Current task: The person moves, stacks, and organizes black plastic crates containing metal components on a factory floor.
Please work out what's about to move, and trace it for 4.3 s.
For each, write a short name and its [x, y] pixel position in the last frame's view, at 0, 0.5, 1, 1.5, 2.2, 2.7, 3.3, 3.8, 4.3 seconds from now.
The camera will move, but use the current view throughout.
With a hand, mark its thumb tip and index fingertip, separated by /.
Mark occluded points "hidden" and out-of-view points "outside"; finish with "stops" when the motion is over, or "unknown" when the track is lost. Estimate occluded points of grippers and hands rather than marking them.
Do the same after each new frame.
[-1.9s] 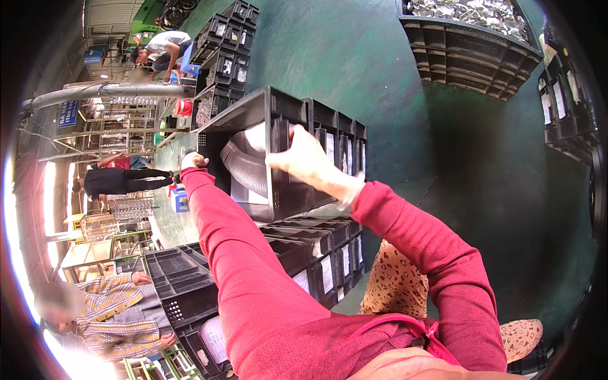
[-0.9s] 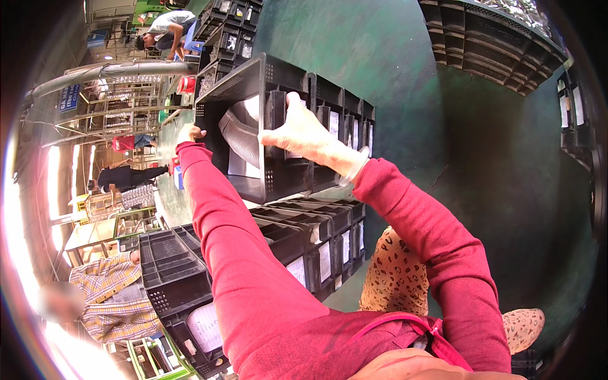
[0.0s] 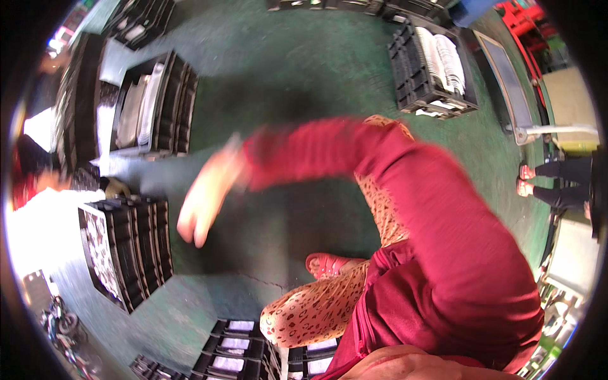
black plastic crate of curved metal plates: [439, 65] [421, 61] [432, 45] [300, 149] [293, 186] [295, 160] [318, 138] [325, 127] [307, 153]
left hand: [177, 342]/[171, 345] [386, 65]/[366, 61] [383, 73]/[382, 60] [254, 183]/[254, 159] [334, 214]/[339, 222] [302, 194]/[291, 201] [284, 176]/[271, 168] [264, 163]/[249, 160] [307, 186]/[290, 177]
right hand: [206, 241]/[198, 233] [453, 77]/[457, 73] [451, 66]/[446, 57] [337, 167]/[328, 155] [266, 153]/[248, 152] [327, 121]/[308, 113] [328, 105]/[318, 103] [325, 92]/[329, 92] [337, 114]/[320, 105]

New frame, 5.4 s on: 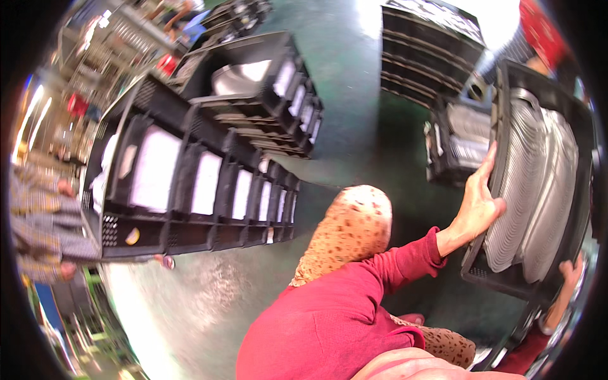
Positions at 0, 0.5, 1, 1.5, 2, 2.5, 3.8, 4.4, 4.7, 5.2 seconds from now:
black plastic crate of curved metal plates: [527, 180] [248, 12] [223, 72] [223, 75] [223, 68] [208, 68] hidden hidden hidden hidden
black plastic crate of curved metal plates: hidden hidden hidden hidden hidden hidden [466, 366] [468, 282] [461, 250] [468, 271]
left hand: [493, 202]/[489, 143] [216, 23]/[205, 27] [196, 81]/[197, 86] [180, 89]/[189, 86] [176, 73]/[178, 83] [201, 61]/[211, 65] [455, 342]/[466, 331] [474, 240]/[480, 242] [489, 210]/[501, 214] [438, 273]/[432, 261]
right hand: [565, 263]/[572, 241] outside [250, 14]/[247, 11] [257, 13]/[260, 21] outside/[264, 6] [260, 6]/[257, 13] [435, 375]/[436, 379] [450, 322]/[448, 311] [484, 315]/[492, 305] [486, 273]/[491, 269]

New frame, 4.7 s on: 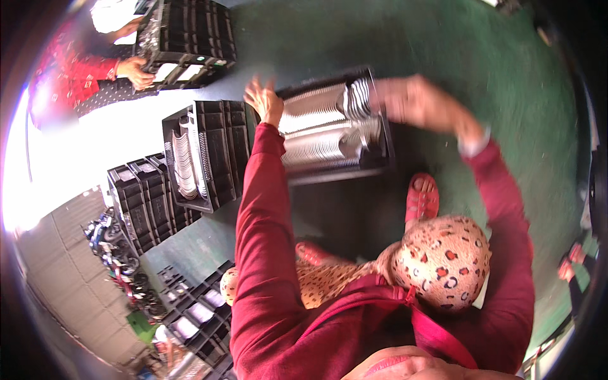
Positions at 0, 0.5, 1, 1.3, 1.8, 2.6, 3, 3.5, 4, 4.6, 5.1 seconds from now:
black plastic crate of curved metal plates: [325, 128] [332, 132] [312, 131] [312, 128] [328, 133] [139, 320] [173, 345] [182, 343] [183, 344] [184, 350] [184, 350]
black plastic crate of curved metal plates: [192, 157] [192, 157] [192, 157] [192, 157] [192, 157] [192, 157] [192, 157] [192, 157] [192, 157] [192, 157] [210, 151]
left hand: [270, 100]/[272, 80] [339, 179]/[335, 175] [281, 166]/[287, 166] [272, 164]/[274, 161] [319, 167]/[306, 157] [157, 341]/[160, 335] [183, 365]/[183, 359] [190, 368]/[192, 362] [187, 366]/[190, 360] [177, 311]/[173, 308] [222, 175]/[230, 173]
right hand: [385, 118]/[370, 98] [345, 90]/[342, 78] [330, 72]/[326, 66] [328, 67]/[325, 61] [413, 108]/[401, 102] [108, 266]/[105, 255] [142, 320]/[143, 322] [151, 323]/[153, 322] [148, 317]/[147, 320] [206, 238]/[192, 238] [214, 139]/[227, 108]

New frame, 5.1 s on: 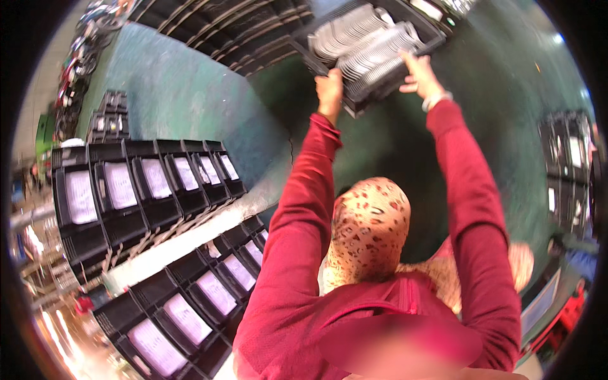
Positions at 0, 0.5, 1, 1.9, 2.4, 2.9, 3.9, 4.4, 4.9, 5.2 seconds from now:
black plastic crate of curved metal plates: [369, 47] [405, 70] [405, 55] [407, 78] [419, 87] hidden [51, 219] [53, 177] stops
left hand: [347, 72]/[344, 78] [331, 88]/[335, 88] [345, 25]/[336, 31] [370, 68]/[366, 69] [392, 72]/[384, 70] unknown
right hand: [410, 57]/[431, 58] [440, 65]/[439, 67] [445, 52]/[443, 52] [456, 84]/[452, 73] [476, 117]/[469, 106] unknown

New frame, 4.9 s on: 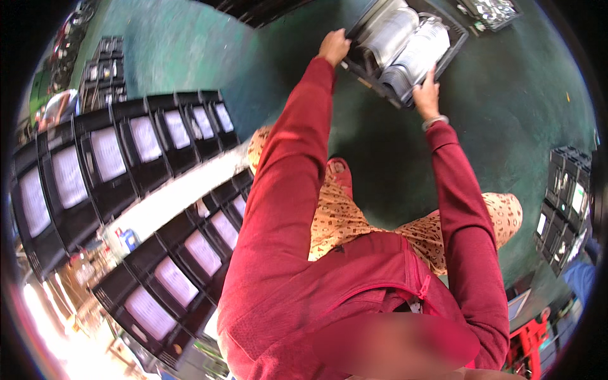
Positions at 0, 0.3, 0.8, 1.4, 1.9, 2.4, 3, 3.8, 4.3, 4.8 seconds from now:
black plastic crate of curved metal plates: [404, 47] [416, 68] [422, 63] [442, 82] [419, 111] [423, 120] [452, 216] hidden hidden hidden
left hand: [349, 39]/[344, 33] [367, 13]/[362, 13] [372, 9]/[370, 9] [386, 80]/[384, 77] [386, 111]/[376, 114] [391, 121]/[381, 120] [391, 257]/[366, 232] unknown
right hand: [418, 85]/[437, 64] [451, 65]/[459, 56] [465, 61]/[464, 54] [470, 108]/[476, 86] [454, 136]/[460, 133] [457, 132]/[465, 138] [512, 215]/[507, 183] unknown

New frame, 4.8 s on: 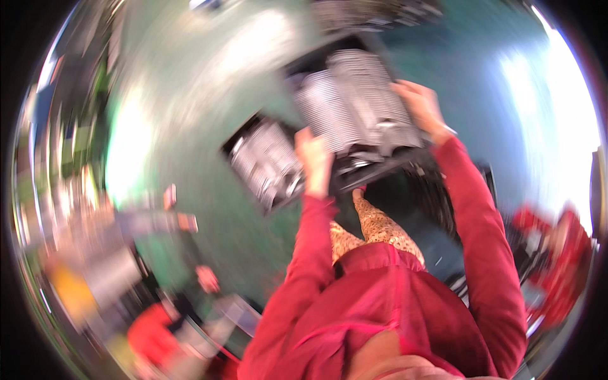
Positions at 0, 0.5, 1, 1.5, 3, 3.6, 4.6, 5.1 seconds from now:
black plastic crate of curved metal plates: [353, 109] [342, 114] [350, 109] [360, 121] [466, 253] stops
left hand: [315, 138]/[312, 137] [295, 119]/[288, 115] [297, 100]/[281, 101] [364, 169]/[365, 153] [487, 233]/[480, 226] [486, 231]/[481, 227] stops
right hand: [392, 87]/[388, 84] [399, 127]/[399, 118] [413, 126]/[420, 123] [356, 296]/[358, 293] [392, 305]/[401, 302] [399, 306]/[408, 302] stops

